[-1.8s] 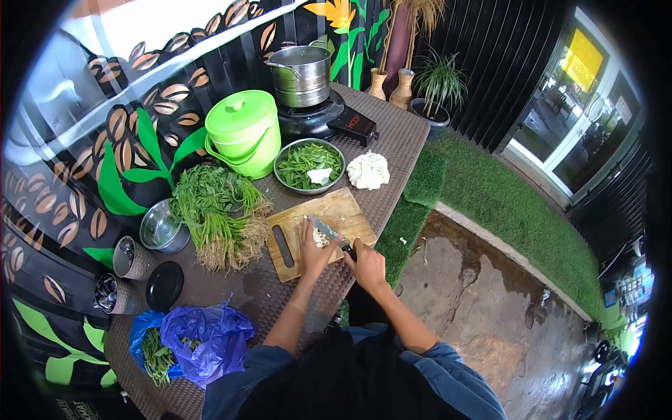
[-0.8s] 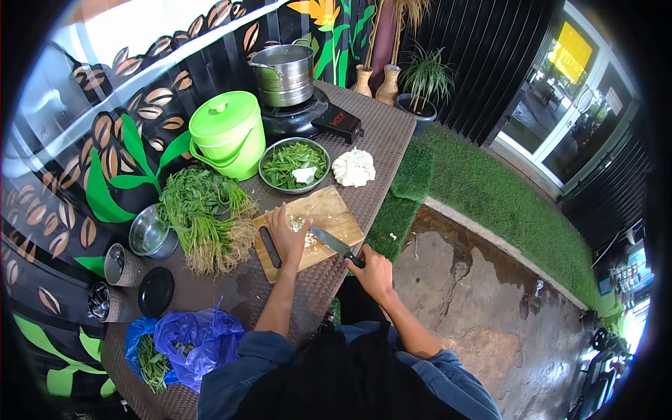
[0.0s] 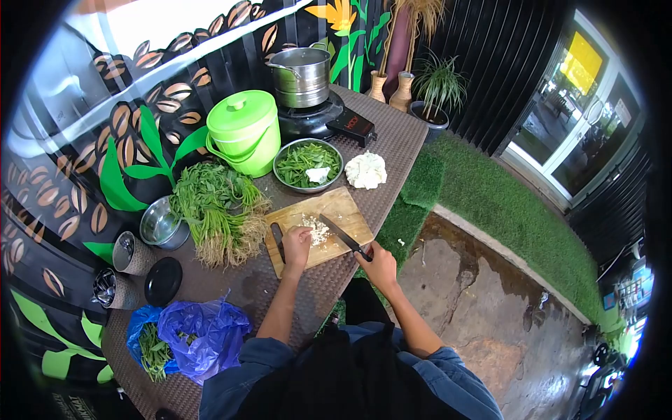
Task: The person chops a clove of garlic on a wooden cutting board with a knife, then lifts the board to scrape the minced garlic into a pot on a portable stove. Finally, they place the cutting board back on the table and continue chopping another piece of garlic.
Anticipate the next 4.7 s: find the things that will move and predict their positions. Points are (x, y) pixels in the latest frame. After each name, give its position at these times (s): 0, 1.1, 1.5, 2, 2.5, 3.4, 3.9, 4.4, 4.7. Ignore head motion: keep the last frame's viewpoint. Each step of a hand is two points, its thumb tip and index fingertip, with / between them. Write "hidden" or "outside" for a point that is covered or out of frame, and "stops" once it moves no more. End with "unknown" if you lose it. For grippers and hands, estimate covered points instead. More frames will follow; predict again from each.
black-handled kitchen knife: (344, 237) (349, 244) (347, 243) (350, 241) (351, 244) (343, 243) (361, 227) (353, 215) (359, 219)
left hand: (315, 232)/(311, 227) (321, 237)/(314, 210) (318, 225)/(307, 210) (301, 221)/(305, 212) (313, 223)/(312, 216) (318, 229)/(317, 225) (306, 231)/(293, 225) (304, 219)/(289, 223) (302, 217)/(300, 223)
right hand: (357, 251)/(371, 252) (361, 260)/(374, 256) (361, 262)/(374, 261) (360, 262)/(373, 261) (361, 261)/(375, 261) (358, 259)/(371, 261) (366, 245)/(376, 246) (355, 225)/(360, 224) (360, 232)/(362, 238)

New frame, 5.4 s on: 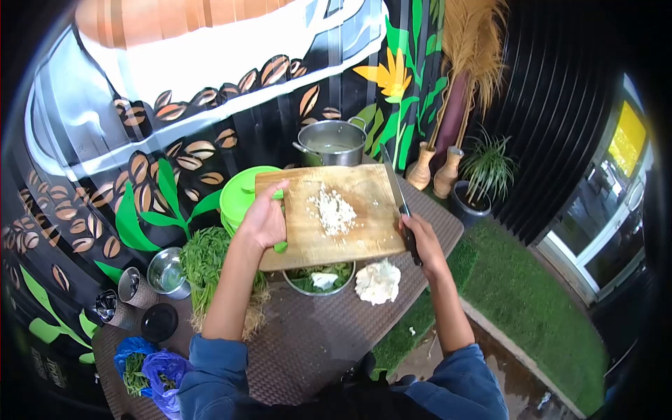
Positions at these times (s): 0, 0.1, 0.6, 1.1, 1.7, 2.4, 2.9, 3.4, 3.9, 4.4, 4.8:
wooden cutting board: (330, 215) (336, 188) (310, 127) (306, 128) (300, 129) (300, 126) (288, 124) (294, 126) (283, 126) (291, 128) (288, 123)
black-handled kitchen knife: (401, 205) (405, 173) (359, 104) (302, 127) (329, 127) (319, 124) (357, 132) (349, 130) (375, 147) (342, 132) (348, 132)
pile of minced garlic: (334, 211) (342, 180) (323, 112) (326, 110) (352, 107) (381, 109) stops
left hand: (288, 178)/(309, 189) (288, 149)/(309, 162) (252, 97)/(285, 109) (255, 107)/(288, 112) (250, 106)/(282, 106) (256, 94)/(283, 96) (241, 94)/(271, 92) (237, 101)/(274, 99) (234, 100)/(264, 96) (254, 100)/(267, 98) (253, 96)/(267, 94)
right hand: (406, 213)/(402, 227) (411, 179)/(407, 194) (367, 118)/(371, 118) (315, 144)/(322, 147) (337, 139)/(343, 146) (332, 136)/(336, 142) (359, 138)/(363, 153) (361, 133)/(353, 142) (388, 150)/(385, 165) (348, 145)/(354, 148) (351, 146)/(358, 148)

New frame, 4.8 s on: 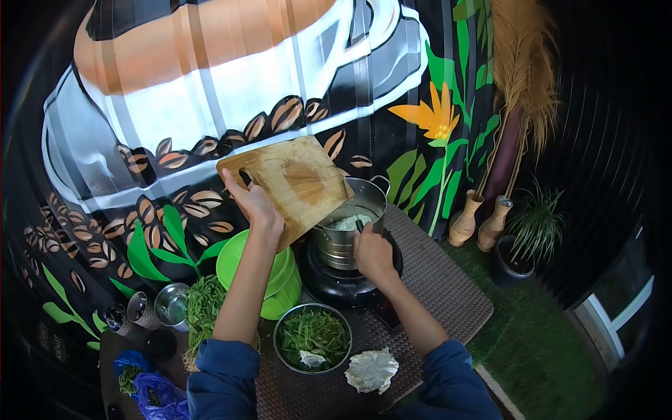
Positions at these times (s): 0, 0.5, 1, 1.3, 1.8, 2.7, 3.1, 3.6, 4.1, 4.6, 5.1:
wooden cutting board: (286, 189) (289, 187) (283, 186) (277, 206) (300, 331) (296, 417) (292, 402) (292, 398) (287, 401) (275, 410) (275, 410)
black-handled kitchen knife: (354, 208) (333, 212) (341, 206) (390, 207) (391, 317) outside (356, 411) (344, 405) (337, 415) outside outside
small white vegetable piece: (312, 359) (312, 359) (312, 359) (312, 359) (312, 359) (312, 359) (312, 359) (312, 360) (295, 412) stops
left hand: (223, 171)/(255, 158) (218, 169)/(265, 158) (211, 175)/(257, 161) (180, 210)/(239, 188) (192, 319)/(254, 315) (265, 398)/(277, 392) (282, 380)/(282, 368) (305, 358)/(305, 351) (287, 412)/(286, 411) outside/(289, 416) outside/(291, 418)
right hand: (355, 228)/(365, 229) (346, 232)/(358, 233) (347, 228)/(358, 227) (393, 224)/(388, 236) (375, 350)/(385, 349) outside outside outside/(346, 418) outside outside outside

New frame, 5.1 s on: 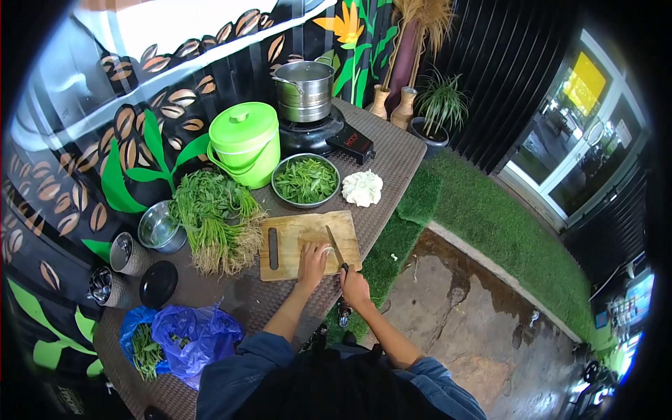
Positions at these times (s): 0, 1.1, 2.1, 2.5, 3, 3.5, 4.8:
black-handled kitchen knife: (337, 252) (336, 251) (332, 247) (330, 243) stops
right hand: (342, 268)/(350, 270) (337, 269)/(347, 270) (333, 265)/(342, 266) (331, 263)/(341, 264) (332, 260)/(342, 261) stops

